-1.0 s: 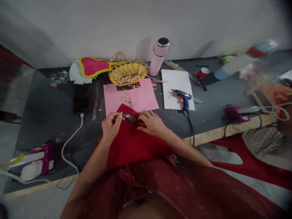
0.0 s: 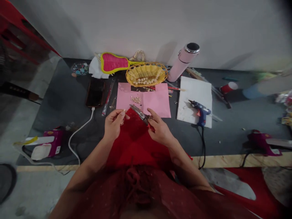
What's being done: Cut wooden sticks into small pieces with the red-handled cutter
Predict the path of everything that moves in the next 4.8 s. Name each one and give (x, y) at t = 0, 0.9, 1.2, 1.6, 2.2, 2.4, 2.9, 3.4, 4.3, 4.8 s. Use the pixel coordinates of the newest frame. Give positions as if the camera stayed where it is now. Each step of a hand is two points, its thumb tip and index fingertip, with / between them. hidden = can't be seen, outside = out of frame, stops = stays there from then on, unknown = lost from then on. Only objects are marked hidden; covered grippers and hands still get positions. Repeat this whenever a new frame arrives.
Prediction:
red-handled cutter: (143, 116) (140, 122) (141, 123) (141, 124) (141, 123) stops
thin wooden stick: (125, 111) (127, 114) (128, 115) (128, 117) stops
left hand: (125, 113)/(126, 112) (128, 116)/(127, 117) (129, 117)/(128, 117) (130, 118)/(130, 119) (130, 119)/(130, 119) (130, 119)/(130, 119) (130, 119)/(131, 118) (131, 119)/(132, 120) (131, 119)/(134, 117) (130, 119)/(133, 116)
right hand: (151, 128)/(146, 126) (150, 132)/(144, 129) (148, 131)/(144, 116) (148, 131)/(142, 121) (149, 130)/(142, 118) (149, 130)/(142, 119) (149, 130)/(143, 118) (150, 129)/(143, 119) (150, 129)/(144, 119) (150, 129)/(144, 117)

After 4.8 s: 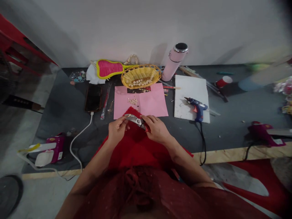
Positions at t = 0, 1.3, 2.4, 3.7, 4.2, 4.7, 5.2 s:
red-handled cutter: (140, 122) (139, 123) (140, 123) (141, 119) (141, 122) (148, 125) (148, 125)
thin wooden stick: (127, 118) (128, 117) (128, 117) (132, 123) (132, 121) hidden hidden
left hand: (127, 120)/(130, 117) (128, 121)/(130, 123) (129, 120)/(131, 122) (131, 121)/(134, 120) (132, 122)/(135, 120) (132, 123)/(134, 124) (132, 123)/(135, 124)
right hand: (147, 129)/(141, 117) (146, 129)/(141, 121) (147, 130)/(141, 120) (144, 126)/(143, 116) (142, 127)/(140, 120) (109, 117)/(107, 115) (106, 113)/(107, 114)

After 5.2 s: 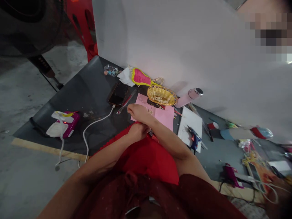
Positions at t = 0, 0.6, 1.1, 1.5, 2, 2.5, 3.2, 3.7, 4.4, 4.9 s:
thin wooden stick: hidden (149, 125) (149, 124) (149, 124) (149, 124) (149, 123) (157, 129) stops
small cut wooden piece: hidden hidden hidden hidden hidden (157, 119) (162, 129) (161, 131) stops
left hand: (148, 129)/(149, 130) (150, 127)/(150, 128) (150, 126)/(150, 126) (150, 126)/(150, 126) (150, 126)/(150, 126) (151, 125)/(151, 126) (158, 131)/(157, 130) (159, 131)/(157, 133) (157, 130)/(157, 132) (156, 131)/(157, 132)
right hand: (130, 111)/(129, 112) (157, 114)/(155, 113) (154, 112)/(151, 111) (155, 116)/(153, 115) (158, 116)/(154, 115) (159, 120)/(157, 120) (163, 130)/(163, 131) (162, 131)/(161, 131) (161, 132)/(160, 131) (161, 132)/(159, 132)

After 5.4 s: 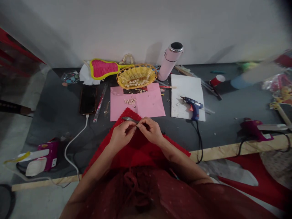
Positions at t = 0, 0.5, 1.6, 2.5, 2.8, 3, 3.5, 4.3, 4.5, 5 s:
red-handled cutter: (130, 119) (130, 119) (130, 119) (130, 119) (130, 119) (130, 119) (130, 119) (140, 123) (145, 114) (140, 121)
thin wooden stick: (136, 125) (135, 125) (136, 125) (135, 125) (135, 126) (135, 125) (127, 119) (119, 118) (115, 114) (118, 115)
left hand: (135, 127)/(136, 125) (134, 127)/(134, 127) (135, 127)/(134, 129) (136, 127)/(134, 129) (135, 127)/(134, 128) (134, 126)/(134, 128) (127, 119)/(127, 121) (117, 114)/(116, 117) (116, 115)/(115, 117) (119, 115)/(119, 118)
right hand: (139, 125)/(140, 127) (139, 125)/(139, 127) (138, 126)/(138, 126) (138, 126)/(138, 127) (138, 126)/(138, 127) (137, 126)/(138, 126) (138, 105)/(137, 106) (142, 129)/(143, 127) (147, 122)/(148, 119) (145, 130)/(139, 126)

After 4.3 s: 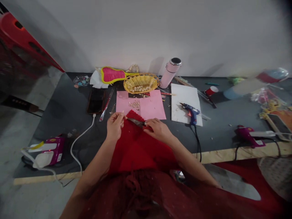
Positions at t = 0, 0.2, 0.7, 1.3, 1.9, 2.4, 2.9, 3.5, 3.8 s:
red-handled cutter: (143, 124) (149, 115) (144, 121) (140, 123) stops
left hand: (124, 113)/(123, 116) (123, 113)/(122, 116) (127, 114)/(125, 117) (127, 116)/(126, 118) (129, 119)/(129, 120) (129, 120)/(132, 118) (130, 120)/(134, 122) stops
right hand: (145, 130)/(146, 128) (151, 122)/(151, 120) (148, 130)/(143, 126) (149, 132)/(142, 128) (148, 132)/(142, 121) stops

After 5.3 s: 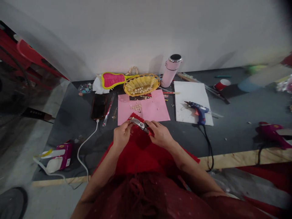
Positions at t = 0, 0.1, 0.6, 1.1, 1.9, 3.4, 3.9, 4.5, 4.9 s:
red-handled cutter: (143, 126) (143, 126) (143, 126) (144, 126) (143, 126) (144, 128) (142, 129) (147, 132) (147, 132)
right hand: (150, 133)/(145, 122) (151, 133)/(145, 122) (151, 133)/(145, 124) (151, 132)/(145, 121) (151, 133)/(144, 122) (148, 135)/(143, 125) (143, 136)/(144, 124) (173, 114)/(172, 106) (171, 114)/(169, 107)

